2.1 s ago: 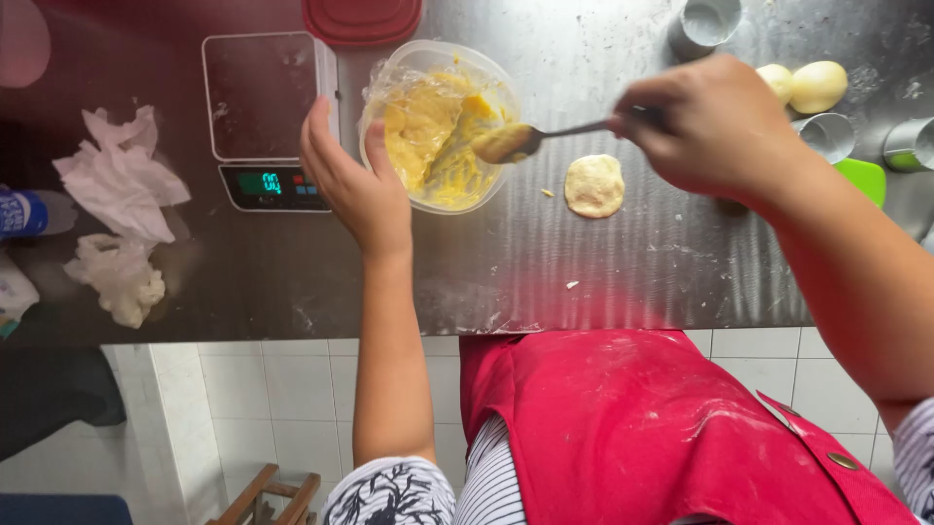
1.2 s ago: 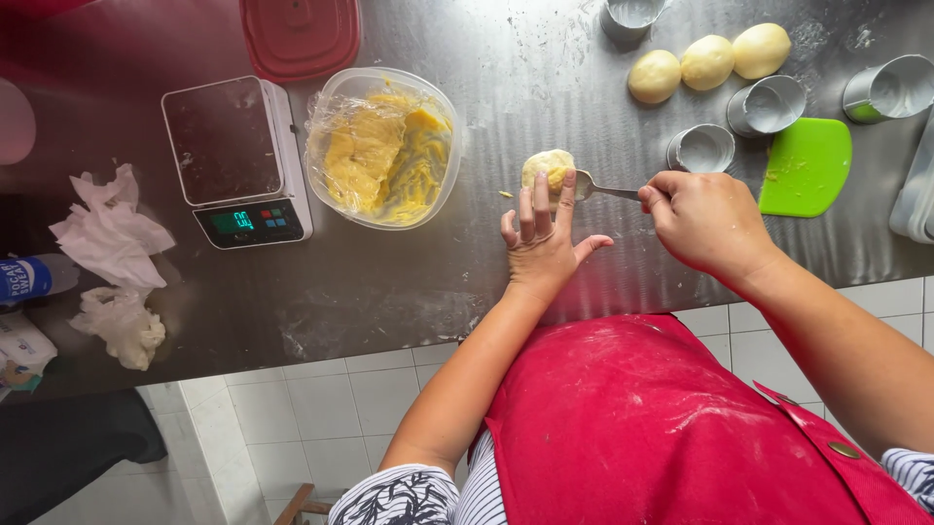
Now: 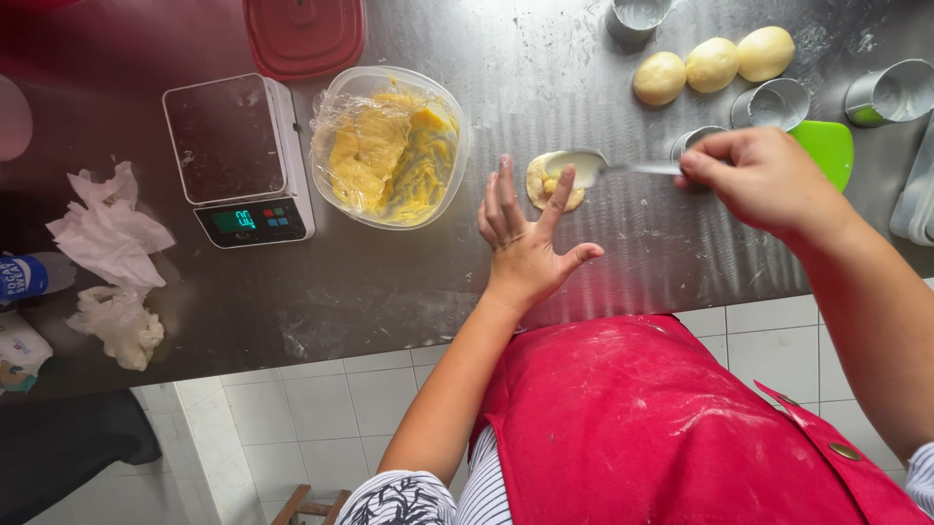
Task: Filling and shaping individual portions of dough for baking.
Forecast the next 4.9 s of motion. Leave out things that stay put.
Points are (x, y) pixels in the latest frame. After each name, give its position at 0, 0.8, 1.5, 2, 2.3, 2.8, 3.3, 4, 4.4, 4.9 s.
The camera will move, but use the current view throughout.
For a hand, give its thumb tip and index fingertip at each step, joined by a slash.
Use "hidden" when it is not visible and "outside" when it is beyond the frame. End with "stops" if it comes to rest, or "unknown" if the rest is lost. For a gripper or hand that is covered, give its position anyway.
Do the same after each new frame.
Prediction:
metal spoon: (616, 168) (427, 144) (417, 142) stops
flat dough piece for a filled bun: (555, 181) (555, 181) (564, 180) (556, 170) (559, 172) (572, 173) (565, 175) (580, 182) (575, 185) (566, 183)
left hand: (603, 251)/(573, 176) (539, 224)/(523, 195) (551, 197)/(515, 168) (560, 193)/(524, 152) (537, 170)/(526, 108) (562, 194)/(569, 143) (561, 183)/(563, 134) (580, 192)/(581, 135) (562, 193)/(549, 155) (572, 194)/(551, 166)
right hand: (685, 158)/(682, 180) (462, 134)/(475, 139) (592, 169)/(595, 160) (567, 193)/(575, 160) (576, 186)/(576, 166) (575, 174)/(572, 168) (574, 182)/(590, 140) (593, 189)/(593, 181) (592, 194)/(593, 167) (578, 202)/(574, 180)

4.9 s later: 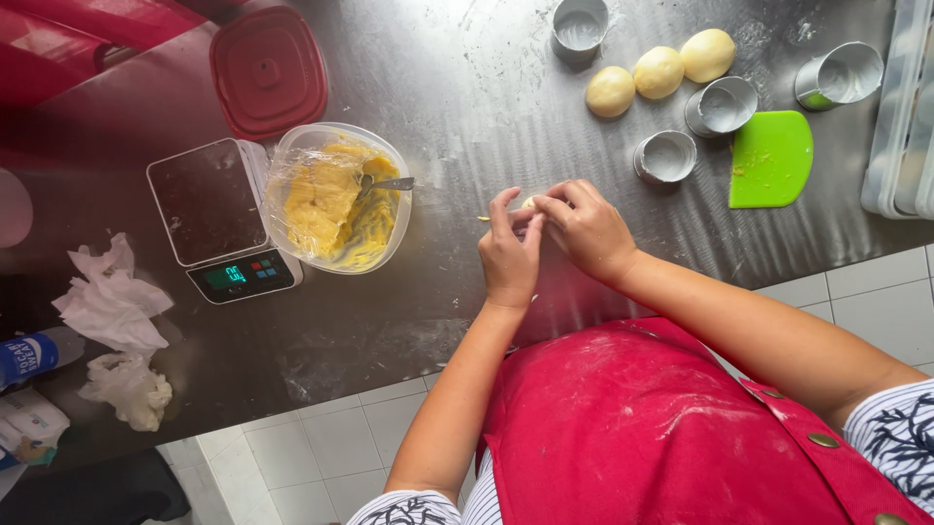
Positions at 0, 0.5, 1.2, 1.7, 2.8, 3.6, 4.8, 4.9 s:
flat dough piece for a filled bun: (528, 207) (537, 207) (544, 204) (546, 206) (615, 211) (691, 195) (713, 176) (714, 172)
left hand: (540, 214)/(515, 190) (535, 219)/(524, 183) (538, 228)/(522, 188) (544, 214)/(537, 200) (600, 202)/(579, 155) (657, 198)/(648, 162) (680, 181)/(659, 144) (680, 182)/(652, 138)
right hand: (546, 222)/(538, 201) (547, 229)/(543, 202) (571, 214)/(561, 182) (565, 201)/(555, 196) (633, 221)/(629, 212) (704, 211)/(717, 194) (739, 185)/(749, 169) (744, 183)/(760, 164)

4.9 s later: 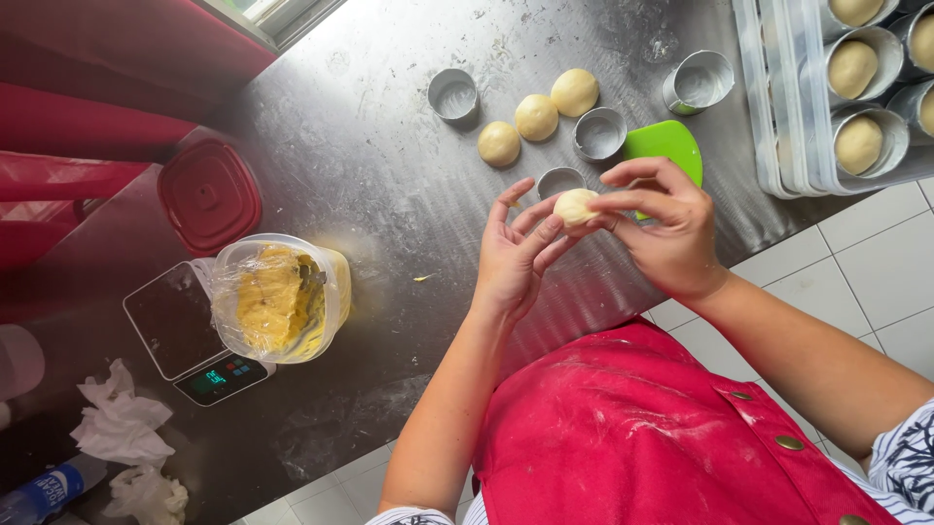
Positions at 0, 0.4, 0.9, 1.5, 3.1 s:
flat dough piece for a filled bun: (576, 207) (567, 194) (565, 189) (563, 184) hidden
left hand: (554, 220)/(530, 183) (557, 203)/(526, 167) (570, 184)/(578, 142) (546, 186)/(555, 148) (533, 219)/(506, 175)
right hand: (596, 215)/(598, 199) (592, 192)/(591, 184) (625, 174)/(625, 157) (608, 210)/(573, 189) outside

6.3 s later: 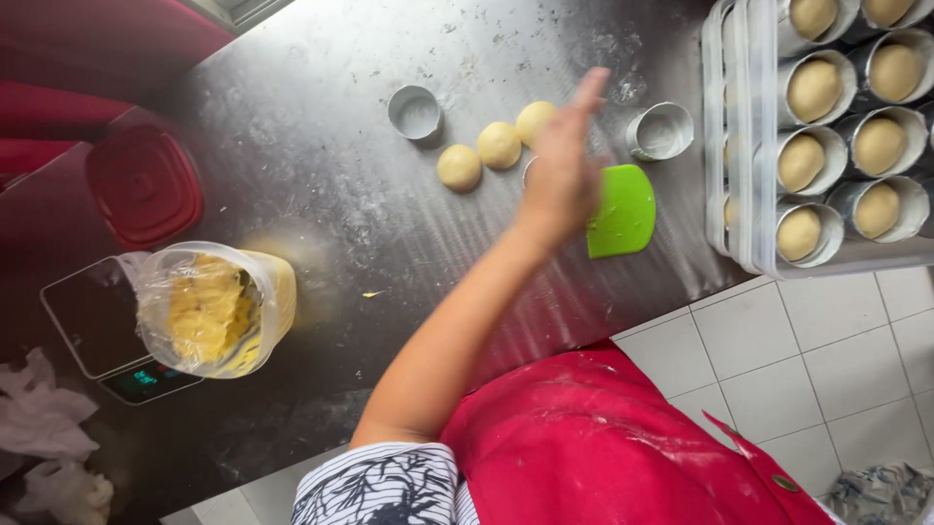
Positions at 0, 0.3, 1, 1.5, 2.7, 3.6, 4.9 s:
pale dough ball: (458, 168) (461, 167) (354, 251) (376, 263) hidden (376, 267) (385, 267)
pale dough ball: (499, 144) (499, 144) (405, 219) (427, 247) (427, 247) (427, 247) (450, 267)
pale dough ball: (536, 122) (536, 122) (536, 122) (525, 127) (403, 216) stops
left hand: (602, 158)/(595, 74) (473, 171)/(443, 112) (383, 261)/(393, 226) (375, 268)/(331, 239) (402, 310)/(348, 269) (441, 317)/(392, 272) (480, 303)/(441, 256)

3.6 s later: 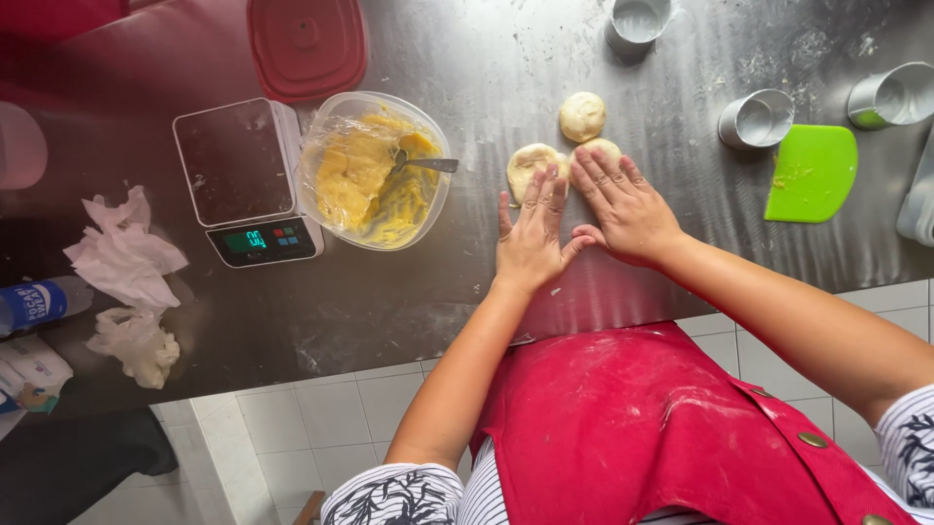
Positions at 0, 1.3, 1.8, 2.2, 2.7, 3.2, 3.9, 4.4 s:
pale dough ball: (534, 171) (541, 174) (541, 174) (541, 174) (541, 174) (541, 174) (545, 176) (551, 181)
pale dough ball: (598, 156) (635, 180) (638, 182) (634, 185) (631, 183) (640, 190) stops
left hand: (593, 239)/(561, 176) (649, 230)/(629, 168) (659, 235)/(629, 167) (669, 280)/(643, 209) (655, 261)/(625, 195) (634, 228)/(597, 161) (577, 228)/(573, 181) (557, 243)/(529, 164)
right hand: (572, 235)/(580, 160) (640, 218)/(650, 157) (639, 237)/(652, 163) (645, 276)/(646, 207) (654, 246)/(664, 175) (614, 229)/(621, 162) (568, 223)/(558, 168) (594, 184)/(559, 163)

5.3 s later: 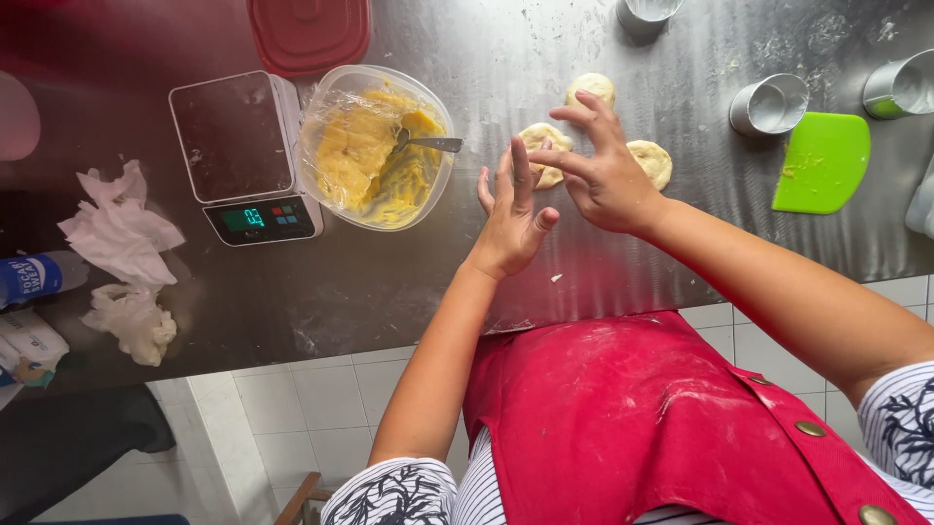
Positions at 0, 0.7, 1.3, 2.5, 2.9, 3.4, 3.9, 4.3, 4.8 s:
metal spoon: (423, 141) (423, 141) (392, 151) (391, 144) (377, 171) (383, 165) (383, 159) (451, 144) (610, 161)
clear plastic tub of yellow filling: (375, 147) (375, 147) (355, 161) (369, 156) (374, 154) (377, 152) (370, 150) (381, 147) (381, 147)
left hand: (557, 217)/(515, 138) (524, 260)/(477, 190) (299, 179)/(198, 158) (300, 111)/(294, 61) (308, 112)/(289, 66) (315, 122)/(284, 100) (283, 115)/(242, 83) (218, 135)/(148, 100) (604, 221)/(575, 167)
right hand: (570, 172)/(534, 156) (583, 198)/(540, 183) (395, 162)/(407, 145) (399, 136)/(394, 125) (389, 161)/(381, 153) (407, 148)/(396, 153) (417, 139)/(410, 142) (509, 109)/(508, 107) (670, 156)/(667, 150)

